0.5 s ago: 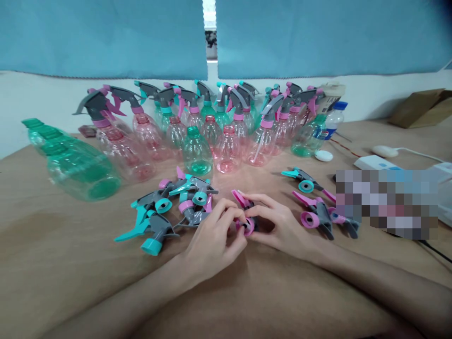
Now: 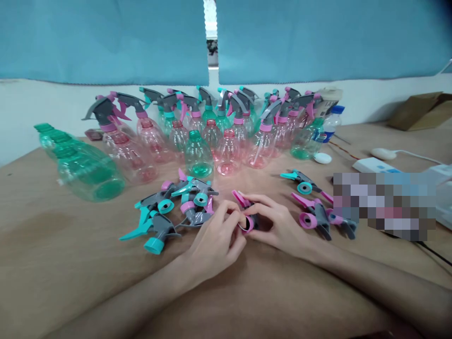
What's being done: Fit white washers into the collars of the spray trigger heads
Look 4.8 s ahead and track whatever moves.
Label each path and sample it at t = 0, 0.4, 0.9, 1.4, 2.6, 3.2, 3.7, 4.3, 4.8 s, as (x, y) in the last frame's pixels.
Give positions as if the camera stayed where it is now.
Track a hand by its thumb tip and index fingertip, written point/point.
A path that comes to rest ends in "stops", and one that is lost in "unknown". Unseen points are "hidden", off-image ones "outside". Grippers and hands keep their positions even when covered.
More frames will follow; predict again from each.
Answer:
white washer: (244, 226) (244, 221) (240, 215) (241, 214) (248, 218) (250, 221) (251, 222) hidden hidden
left hand: (237, 230)/(244, 232) (239, 222)/(243, 224) (236, 217)/(242, 218) (239, 215)/(242, 217) (242, 226)/(251, 222) (251, 236)/(253, 226) (252, 242)/(254, 232) (252, 236)/(254, 228) (251, 240)/(257, 232)

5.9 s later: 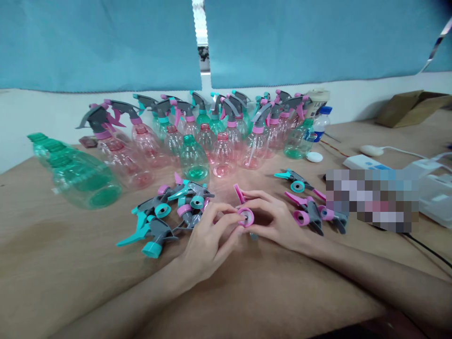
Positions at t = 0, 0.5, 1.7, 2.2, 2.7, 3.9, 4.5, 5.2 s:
pink and grey spray trigger head: (247, 215) (244, 215) (172, 203) stops
teal and grey spray trigger head: (296, 180) (296, 180) (296, 180) (296, 180) (295, 180) (257, 209) (248, 220) (248, 222)
white washer: (297, 186) (297, 186) hidden hidden hidden (263, 205) (249, 220) (250, 221)
left hand: (237, 226)/(246, 222) (238, 229)/(242, 229) (253, 249)/(250, 252) (250, 246)/(244, 253) (249, 230)/(246, 238) (243, 227)/(247, 230) (246, 239)/(252, 215) (247, 238)/(255, 221)
right hand: (243, 229)/(240, 212) (240, 230)/(237, 215) (183, 221)/(176, 201) (287, 195)/(285, 178) (294, 183)/(283, 176) (267, 215)/(261, 202) (251, 232)/(247, 220) (251, 231)/(249, 220)

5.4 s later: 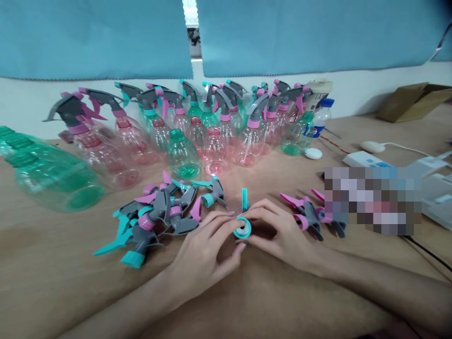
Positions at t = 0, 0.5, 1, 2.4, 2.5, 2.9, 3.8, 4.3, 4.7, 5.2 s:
white washer: (242, 228) (240, 228) (244, 223) (236, 234) (240, 232) (228, 218) (230, 219) (230, 221) (235, 226) (239, 227)
left hand: (240, 245)/(248, 226) (236, 240)/(241, 226) (237, 241)/(246, 222) (237, 230)/(236, 239) (235, 231)/(235, 240) (221, 217)/(225, 220) (221, 220)/(232, 221) (223, 223)/(228, 224) (229, 229)/(229, 229) (230, 230)/(231, 230)
right hand: (244, 237)/(240, 225) (244, 237)/(237, 224) (245, 234)/(243, 225) (241, 239)/(239, 226) (244, 229)/(243, 219) (245, 227)/(245, 218) (246, 226)/(245, 218) (245, 228)/(244, 218) (246, 227)/(244, 217) (243, 237)/(236, 223)

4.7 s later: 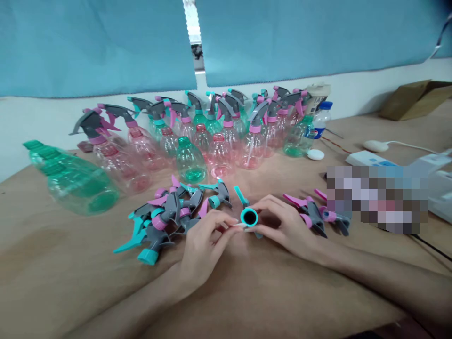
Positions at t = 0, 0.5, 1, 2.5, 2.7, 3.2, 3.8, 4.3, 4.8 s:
teal and grey spray trigger head: (249, 216) (246, 224) stops
left hand: (235, 227)/(234, 227) (235, 228)/(237, 228) (235, 227)/(239, 229) (245, 241)/(251, 235) (246, 241)/(251, 234) (250, 243)/(253, 238) (243, 236)/(242, 234) (246, 244)/(251, 236) (245, 241)/(244, 227)
right hand: (251, 226)/(248, 217) (248, 236)/(241, 223) (248, 238)/(240, 223) (250, 233)/(243, 220) (250, 232)/(243, 219) (249, 237)/(243, 222) (250, 235)/(243, 221) (251, 236)/(245, 223) (250, 233)/(244, 221)

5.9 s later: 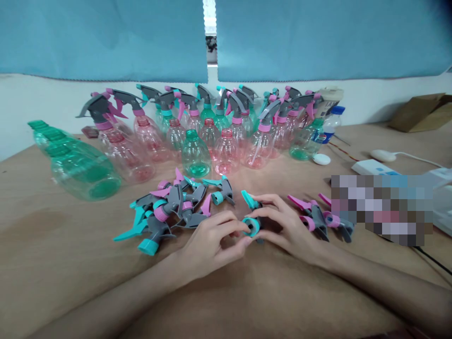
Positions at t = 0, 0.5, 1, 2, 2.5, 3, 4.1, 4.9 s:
teal and grey spray trigger head: (252, 221) (254, 216) (254, 207) (205, 199) (207, 195) stops
pink and grey spray trigger head: (315, 217) (315, 217) (315, 217) (315, 217) (315, 217) (312, 220) (258, 216) (262, 217)
white washer: (251, 226) (254, 217) (253, 211) (195, 204) hidden hidden hidden hidden
white washer: hidden hidden hidden hidden (302, 231) (304, 228) (250, 217) (254, 215)
left hand: (249, 239)/(252, 236) (252, 248)/(263, 224) (244, 229)/(242, 224) (245, 244)/(242, 242) (243, 242)/(239, 242) (243, 239)/(238, 242) (241, 236)/(249, 226) (246, 240)/(256, 219)
right hand: (255, 235)/(248, 221) (256, 223)/(252, 213) (254, 221)/(253, 207) (196, 214)/(190, 197) (244, 211)/(239, 198) (309, 237)/(295, 209) (251, 225)/(244, 211) (253, 226)/(246, 211)

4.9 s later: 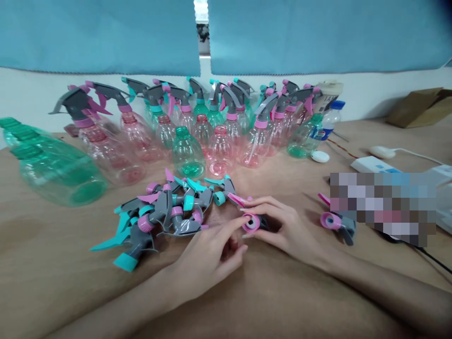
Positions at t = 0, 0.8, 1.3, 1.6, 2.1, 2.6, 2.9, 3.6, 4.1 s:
pink and grey spray trigger head: (259, 221) (255, 227) (256, 227) (255, 227) (254, 226) (256, 226) (257, 223) (256, 225) (251, 236)
white washer: (250, 222) (246, 233) (244, 239) (241, 243) (229, 233) (247, 243) (242, 239) stops
left hand: (242, 247)/(253, 224) (240, 242)/(247, 238) (238, 249)/(243, 246) (233, 249)/(238, 250) (229, 238)/(229, 241) (246, 252)/(249, 247) (239, 239)/(237, 240) (238, 236)/(245, 237) (237, 238)/(243, 240)
right hand: (249, 232)/(242, 216) (247, 240)/(237, 223) (247, 238)/(238, 221) (248, 236)/(237, 221) (247, 237)/(239, 223) (248, 236)/(239, 222) (251, 231)/(242, 219) (248, 233)/(244, 222) (240, 252)/(235, 229)

